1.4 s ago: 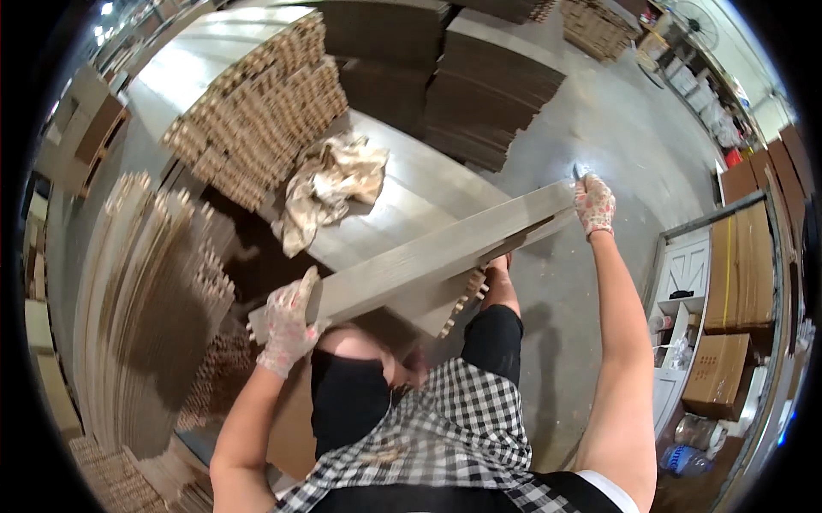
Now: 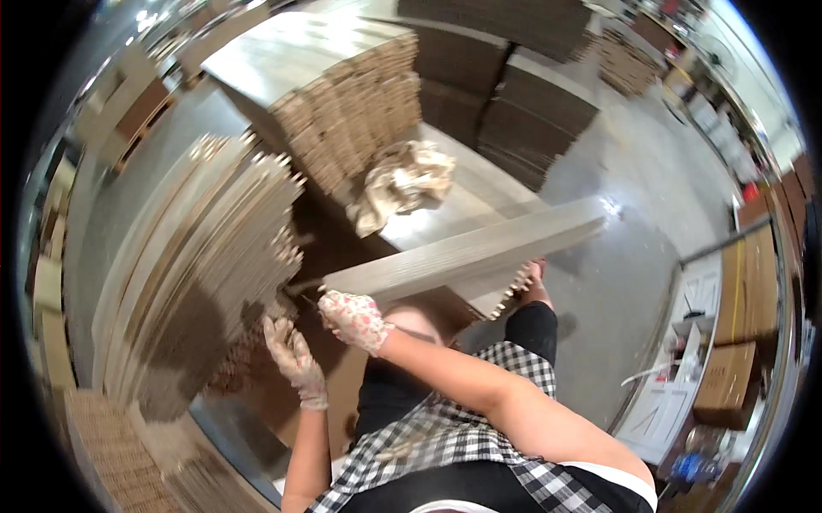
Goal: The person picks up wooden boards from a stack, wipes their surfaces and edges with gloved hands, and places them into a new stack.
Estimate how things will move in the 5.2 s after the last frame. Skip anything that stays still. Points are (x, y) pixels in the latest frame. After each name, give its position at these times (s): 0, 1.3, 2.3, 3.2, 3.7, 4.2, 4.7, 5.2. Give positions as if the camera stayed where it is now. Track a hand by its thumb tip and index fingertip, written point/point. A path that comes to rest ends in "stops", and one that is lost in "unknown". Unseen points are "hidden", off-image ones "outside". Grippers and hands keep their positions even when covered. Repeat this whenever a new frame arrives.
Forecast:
grey wooden board with dowels: (456, 251) (169, 225) hidden hidden hidden hidden hidden hidden
grey wooden board with dowels: hidden (474, 247) (502, 241) (492, 245) (514, 250) (514, 247) (499, 243) (501, 246)
small metal scraper blade: (311, 295) (497, 267) (612, 197) (395, 319) (490, 277) (478, 264) (418, 292) (359, 319)
left hand: (296, 336)/(275, 319) (138, 301)/(126, 274) (364, 300)/(362, 266) (366, 285)/(350, 250) (377, 279)/(391, 264) (374, 306)/(389, 274) (369, 306)/(376, 264) (384, 302)/(390, 257)
right hand: (334, 321)/(330, 310) (499, 276)/(500, 273) (612, 202)/(613, 207) (409, 332)/(413, 330) (493, 282)/(488, 280) (483, 272)/(479, 274) (541, 226)/(542, 227) (511, 247)/(511, 241)

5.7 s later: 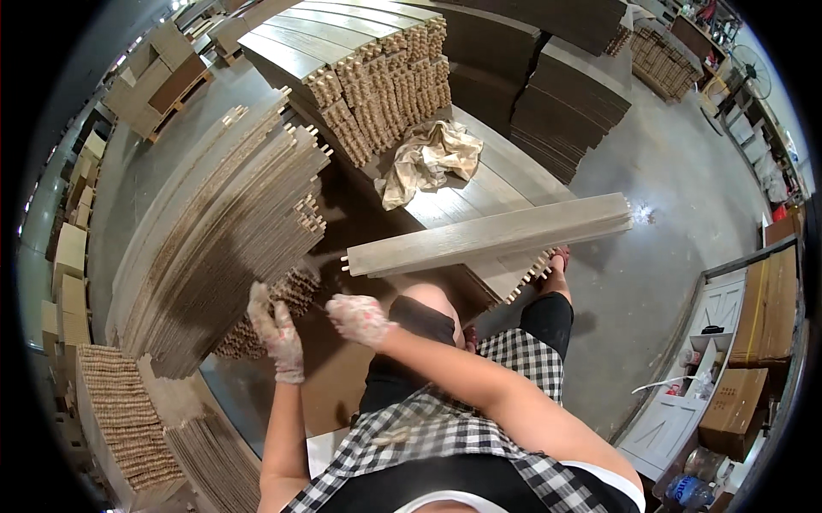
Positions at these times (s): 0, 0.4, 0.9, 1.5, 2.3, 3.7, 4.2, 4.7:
grey wooden board with dowels: (495, 233) (504, 226) (319, 206) (172, 192) hidden hidden hidden hidden
grey wooden board with dowels: hidden hidden (499, 233) (499, 233) (523, 229) (524, 238) (511, 227) (516, 231)
small metal scraper blade: (321, 309) (493, 296) (494, 299) (467, 290) (640, 200) (525, 249) (506, 233) (633, 196)
left hand: (281, 303)/(265, 285) (454, 260)/(455, 217) (273, 275)/(245, 232) (149, 259)/(139, 238) (381, 274)/(377, 241) (391, 268)/(398, 254) (397, 270)/(412, 240) (396, 278)/(411, 244)
right hand: (336, 321)/(337, 315) (497, 303)/(500, 302) (493, 306)/(494, 306) (473, 303)/(476, 298) (642, 204)/(641, 210) (525, 256)/(523, 255) (515, 243)/(516, 244) (632, 198)/(635, 202)

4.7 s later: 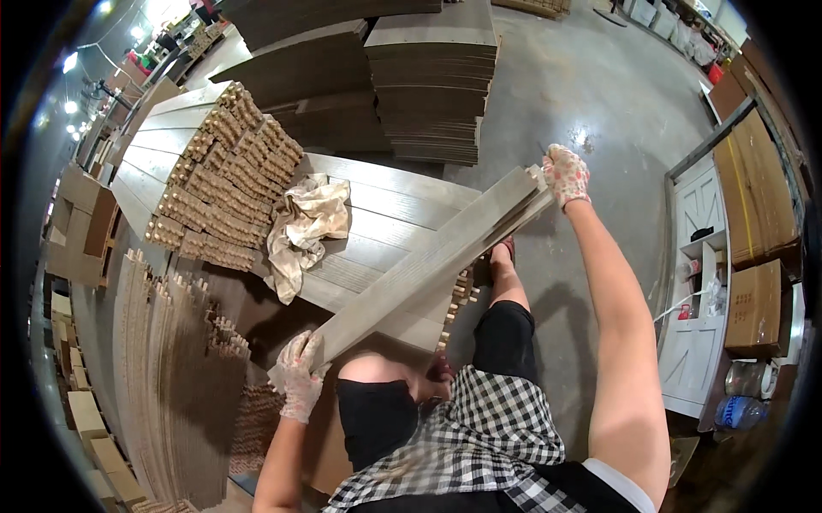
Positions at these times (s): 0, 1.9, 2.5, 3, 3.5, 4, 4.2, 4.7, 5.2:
grey wooden board with dowels: (417, 268) (228, 332) (131, 362) hidden hidden hidden hidden hidden hidden
grey wooden board with dowels: hidden (395, 284) (395, 284) (417, 268) (399, 285) (408, 278) (419, 265) (426, 273) (437, 263)
small metal scraper blade: (543, 154) (504, 255) (418, 280) (376, 328) (338, 371) (306, 407) (395, 353) (407, 291) hidden
left hand: (324, 366)/(317, 335) (225, 402)/(195, 379) (134, 422)/(119, 411) (312, 373)/(298, 343) (293, 372)/(268, 352) (258, 382)/(245, 367) (340, 349)/(320, 313) (323, 348)/(325, 322) (337, 357)/(323, 322)
right hand: (543, 156)/(549, 160) (502, 259)/(502, 260) (424, 295)/(427, 289) (503, 210)/(508, 208) (406, 283)/(403, 278) (314, 410)/(317, 403) (402, 359)/(406, 357) (406, 304)/(406, 307) (417, 281)/(416, 278)

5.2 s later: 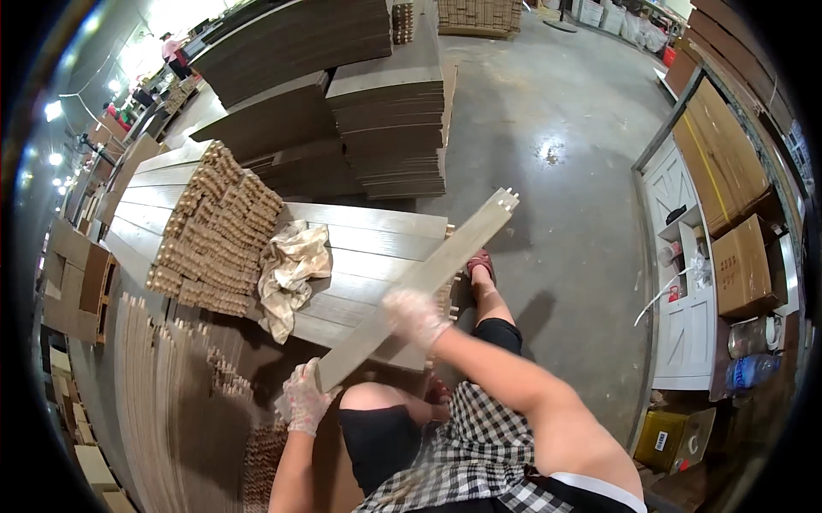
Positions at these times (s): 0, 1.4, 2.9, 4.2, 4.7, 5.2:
small metal scraper blade: hidden hidden (370, 313) (351, 417) (389, 329) (382, 310)
left hand: (333, 391)/(315, 358) (386, 336)/(366, 306) (326, 403)/(301, 371) (332, 394)/(314, 360) (312, 392)/(308, 388) (326, 394)/(309, 361)
right hand: (396, 309)/(394, 307) (357, 436)/(344, 426) (382, 318)/(384, 317) (361, 421)/(366, 417) (389, 335)/(391, 338) (395, 319)/(398, 317)

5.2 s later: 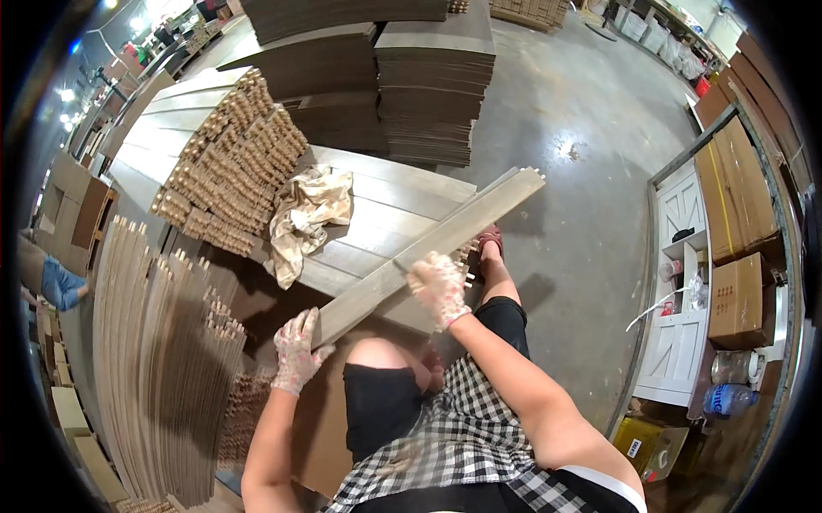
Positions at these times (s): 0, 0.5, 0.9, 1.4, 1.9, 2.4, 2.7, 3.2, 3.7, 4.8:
grey wooden board with dowels: (430, 255) (430, 250) (428, 250) (401, 269) (404, 264) (404, 264) (414, 254) (345, 214) stops
grey wooden board with dowels: (403, 262) (403, 262) (403, 262) (403, 262) (403, 262) (403, 262) (403, 262) (403, 262) (426, 247) (409, 258)
small metal scraper blade: (401, 267) (475, 206) (521, 169) (466, 210) (393, 265) (317, 325) (415, 315) (413, 301) hidden hidden
left hand: (325, 347)/(314, 310) (322, 361)/(309, 321) (329, 355)/(315, 316) (308, 351)/(270, 330) (269, 362)/(276, 350) (293, 349)/(274, 339) (373, 313)/(355, 276) (304, 277)/(282, 252) (337, 344)/(322, 309) (264, 389)/(254, 378)
right hand: (413, 278)/(416, 276) (493, 206)/(492, 206) (526, 174)/(529, 176) (388, 268)/(391, 268) (330, 333)/(327, 327) (323, 335)/(327, 333) (416, 326)/(421, 325) (418, 312)/(421, 311) (462, 220)/(463, 219) (300, 365)/(297, 363)

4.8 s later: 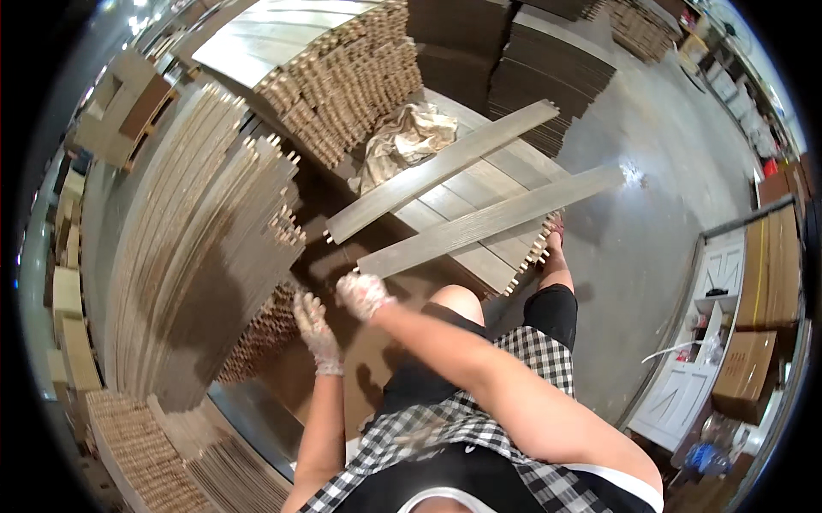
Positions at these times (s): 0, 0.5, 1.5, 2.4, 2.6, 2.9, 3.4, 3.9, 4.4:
grey wooden board with dowels: (495, 219) (500, 213) (498, 215) (479, 223) (477, 223) (476, 221) (473, 219) (482, 217) (479, 213)
small metal scraper blade: hidden (458, 249) hidden (360, 268) (425, 222) (463, 211) (521, 195) (451, 215) (599, 169)
left hand: (309, 305)/(299, 291) (384, 271)/(393, 233) (379, 289)/(379, 246) (326, 269)/(332, 266) (321, 275)/(340, 271) (313, 291)/(345, 280) (333, 290)/(336, 280) (391, 279)/(380, 259) (398, 267)/(395, 233)
right hand: (352, 291)/(350, 288) (461, 264)/(466, 261) (605, 165)/(604, 170) (381, 273)/(377, 268) (428, 239)/(427, 236) (350, 296)/(347, 287) (516, 204)/(517, 200) (459, 224)/(461, 220) (599, 174)/(601, 178)

